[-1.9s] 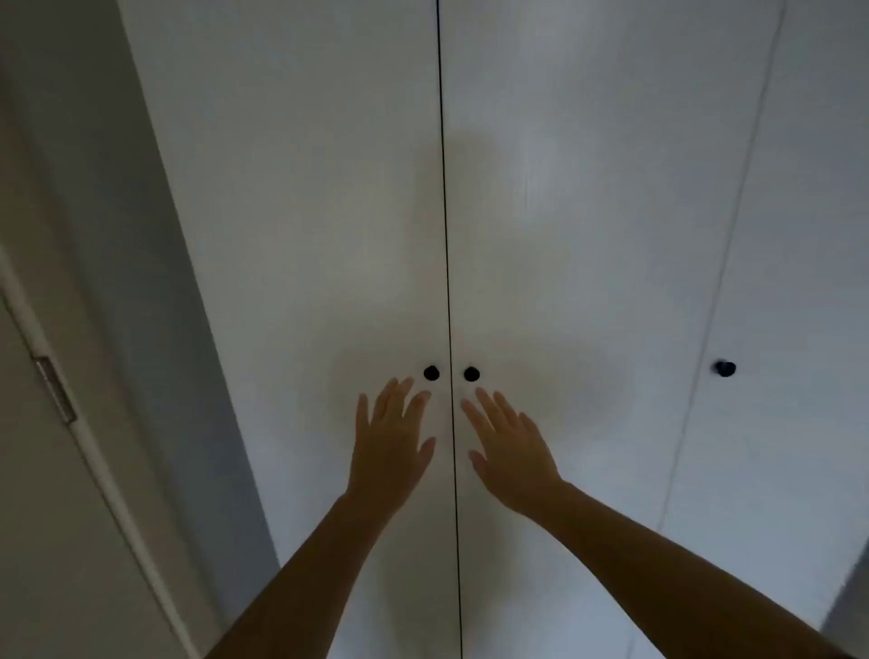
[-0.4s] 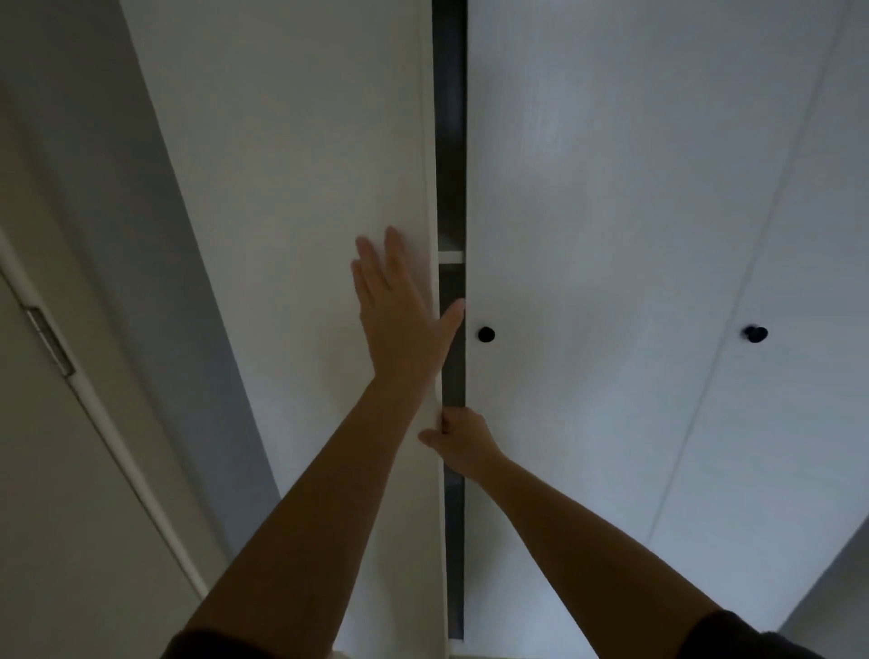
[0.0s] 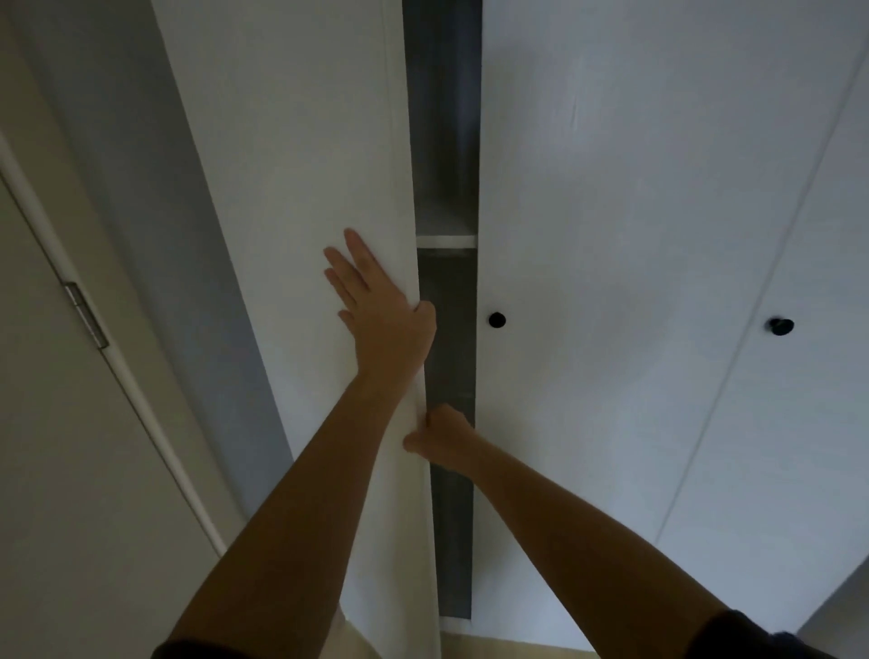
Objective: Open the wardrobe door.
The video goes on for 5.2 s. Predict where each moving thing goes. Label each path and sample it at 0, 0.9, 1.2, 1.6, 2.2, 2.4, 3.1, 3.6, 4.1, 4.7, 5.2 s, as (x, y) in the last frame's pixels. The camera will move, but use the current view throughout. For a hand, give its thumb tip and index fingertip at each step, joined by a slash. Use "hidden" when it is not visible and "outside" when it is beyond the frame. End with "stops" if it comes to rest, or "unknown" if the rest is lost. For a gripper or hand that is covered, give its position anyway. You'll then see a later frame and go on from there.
white wardrobe door: (333, 312) (198, 364) (150, 369) (124, 370) (87, 359) (79, 344) (100, 318) (100, 318) (100, 318) (100, 318) hidden
white wardrobe door: (618, 292) (618, 292) (618, 292) (618, 292) (618, 292) (618, 292) (618, 292) (622, 290) (608, 288) (618, 304) (751, 349)
left hand: (421, 289)/(348, 235) (157, 392)/(119, 299) (58, 407)/(55, 331) outside/(12, 345) outside (37, 423)/outside (412, 399)/(394, 354) (484, 362)/(481, 345) (486, 369)/(469, 380) (517, 422)/(505, 421) (738, 581)/(728, 467)
right hand: (406, 441)/(414, 435) (180, 536)/(189, 529) (84, 548)/(104, 537) (25, 537)/(84, 512) (114, 527)/(173, 449) (270, 465)/(297, 409) (474, 353)/(485, 313) (496, 334)/(480, 321) (490, 304)/(512, 292) (507, 282)/(572, 207) (746, 382)/(849, 291)

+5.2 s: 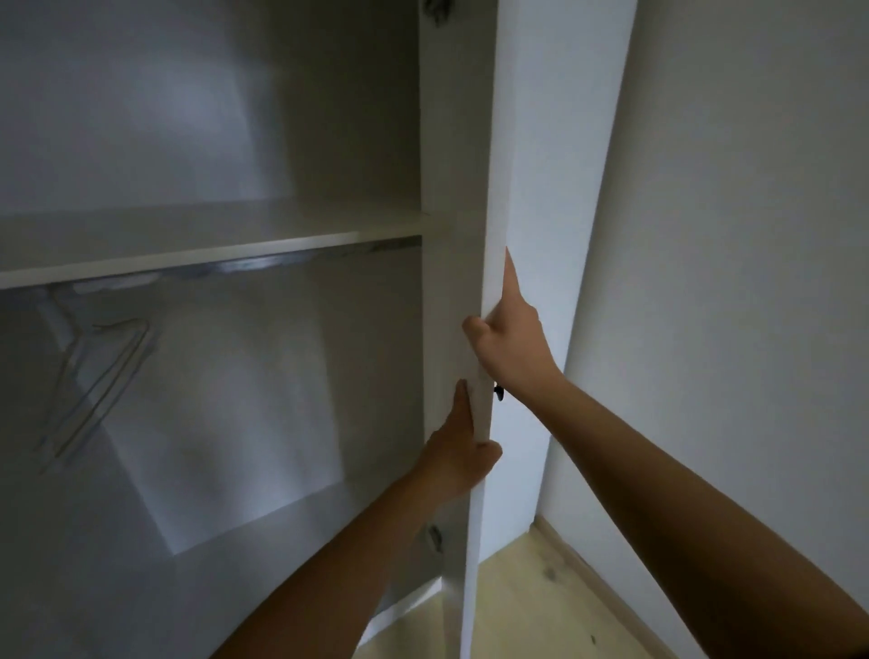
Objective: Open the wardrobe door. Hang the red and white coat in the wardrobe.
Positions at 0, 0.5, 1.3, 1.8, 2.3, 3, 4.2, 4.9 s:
white wardrobe door: (464, 292) (549, 287) (564, 279) (555, 289) (671, 572) hidden hidden hidden
left hand: (499, 444)/(475, 376) (618, 408)/(556, 365) (637, 398)/(574, 360) (652, 454)/(614, 400) outside unknown
right hand: (465, 310)/(495, 239) (623, 310)/(608, 275) (640, 307)/(627, 293) (685, 414)/(679, 389) outside unknown

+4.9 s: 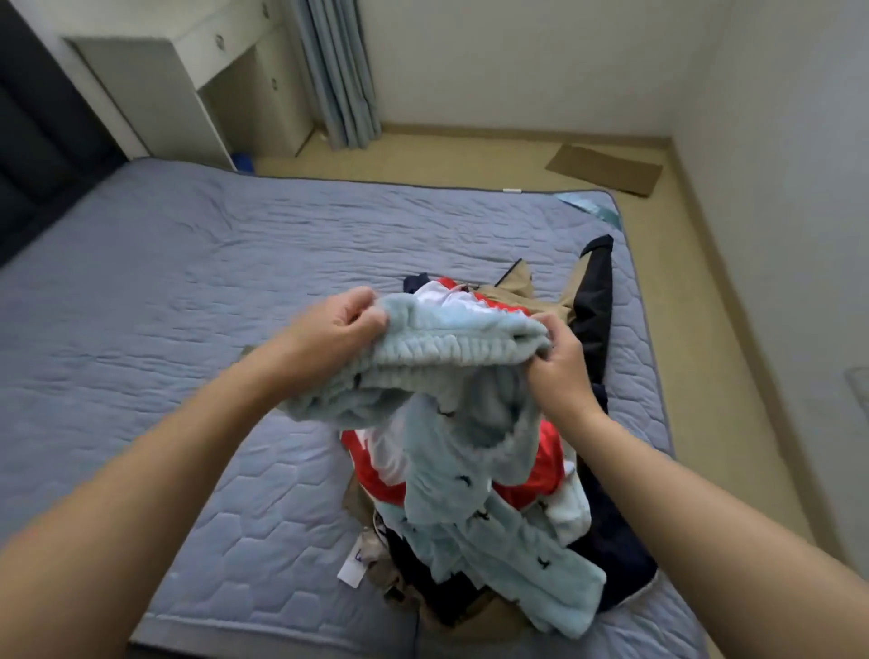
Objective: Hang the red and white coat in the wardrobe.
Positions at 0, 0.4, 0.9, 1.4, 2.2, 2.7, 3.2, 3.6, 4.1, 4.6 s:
light blue fleece pajama pants: (434, 401) (399, 358) (221, 380) outside (181, 528) stops
red garment: (536, 469) (536, 469) (536, 469) (536, 469) (536, 469) (536, 469) (483, 419) (442, 398) (388, 342) (281, 386)
left hand: (397, 312)/(391, 320) (18, 141)/(9, 128) outside unknown
right hand: (520, 345)/(516, 338) (480, 292)/(477, 288) unknown

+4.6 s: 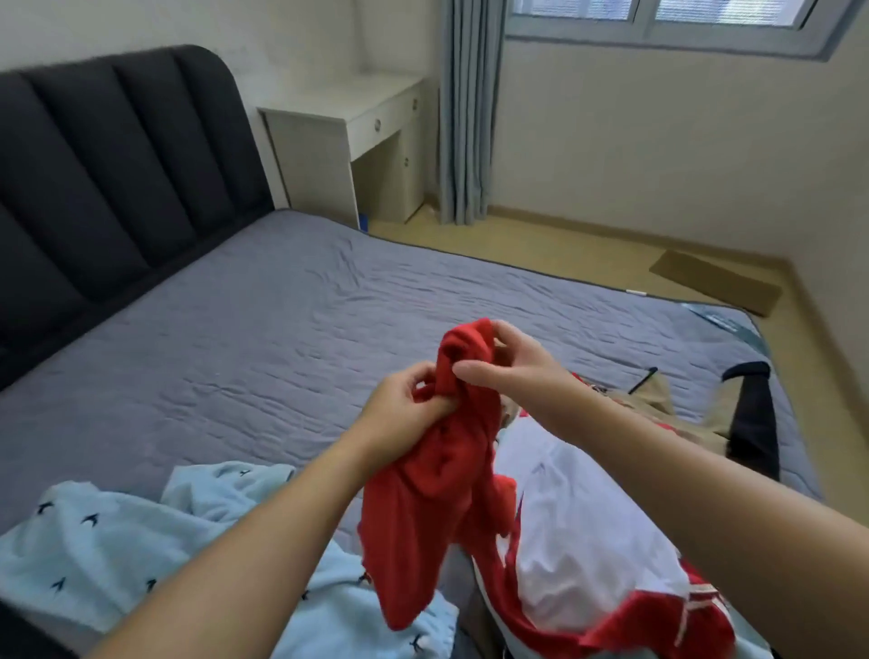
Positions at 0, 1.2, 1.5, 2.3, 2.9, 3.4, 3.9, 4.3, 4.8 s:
red garment: (434, 476) (334, 399) stops
red and white zip jacket: (584, 537) (584, 537) (584, 537) (703, 572) hidden hidden hidden hidden hidden
left hand: (454, 400)/(459, 379) (363, 437)/(345, 395) (500, 546)/(497, 523) outside outside unknown
right hand: (454, 380)/(458, 348) (470, 459)/(464, 436) (616, 600)/(599, 580) (698, 648)/(687, 624) outside unknown

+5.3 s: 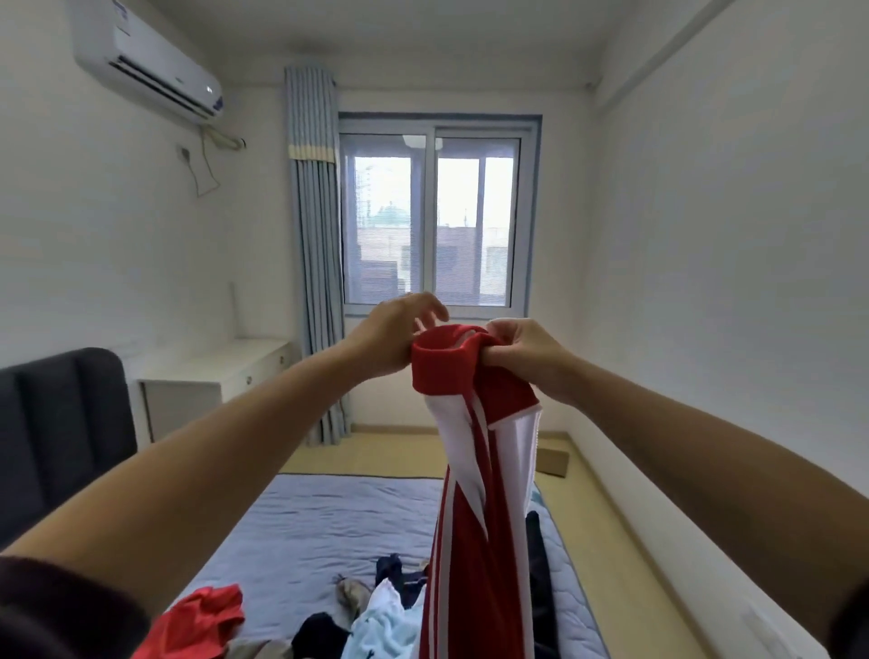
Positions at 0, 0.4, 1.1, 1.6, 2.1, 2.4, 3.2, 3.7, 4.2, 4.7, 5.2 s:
red and white zip jacket: (482, 503) (500, 494) (446, 524) (446, 528) (488, 534) (496, 480) outside outside outside stops
left hand: (433, 334)/(446, 322) (463, 352)/(454, 314) (467, 360)/(473, 356) (388, 377)/(403, 364) (380, 381)/(388, 386) (409, 312)/(412, 312) outside outside outside outside outside
right hand: (474, 360)/(487, 354) (480, 338)/(478, 327) (477, 417)/(473, 379) (539, 419)/(537, 417) (575, 391)/(577, 398) (566, 317)/(574, 320) outside outside outside outside outside

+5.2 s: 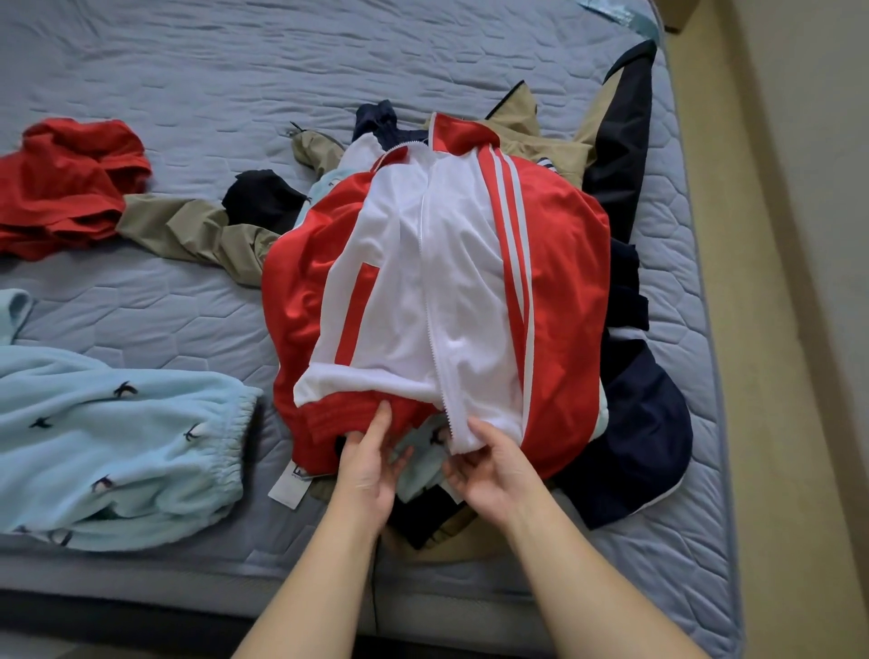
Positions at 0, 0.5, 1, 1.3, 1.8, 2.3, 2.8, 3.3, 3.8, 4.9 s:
left hand: (392, 405)/(391, 397) (407, 380)/(438, 378) (449, 426)/(440, 436) (442, 427)/(438, 443) (453, 456)/(456, 464) (464, 441)/(464, 481) (468, 443)/(465, 454) (463, 441)/(462, 457) (460, 455)/(455, 492) (405, 487)/(369, 519)
right hand: (456, 420)/(455, 417) (495, 421)/(493, 421) (523, 427)/(502, 395) (537, 422)/(539, 419) (473, 475)/(472, 461) (493, 481)/(500, 463) (491, 473)/(501, 457) (486, 478)/(496, 462) (479, 464)/(492, 455) (490, 375)/(502, 392)

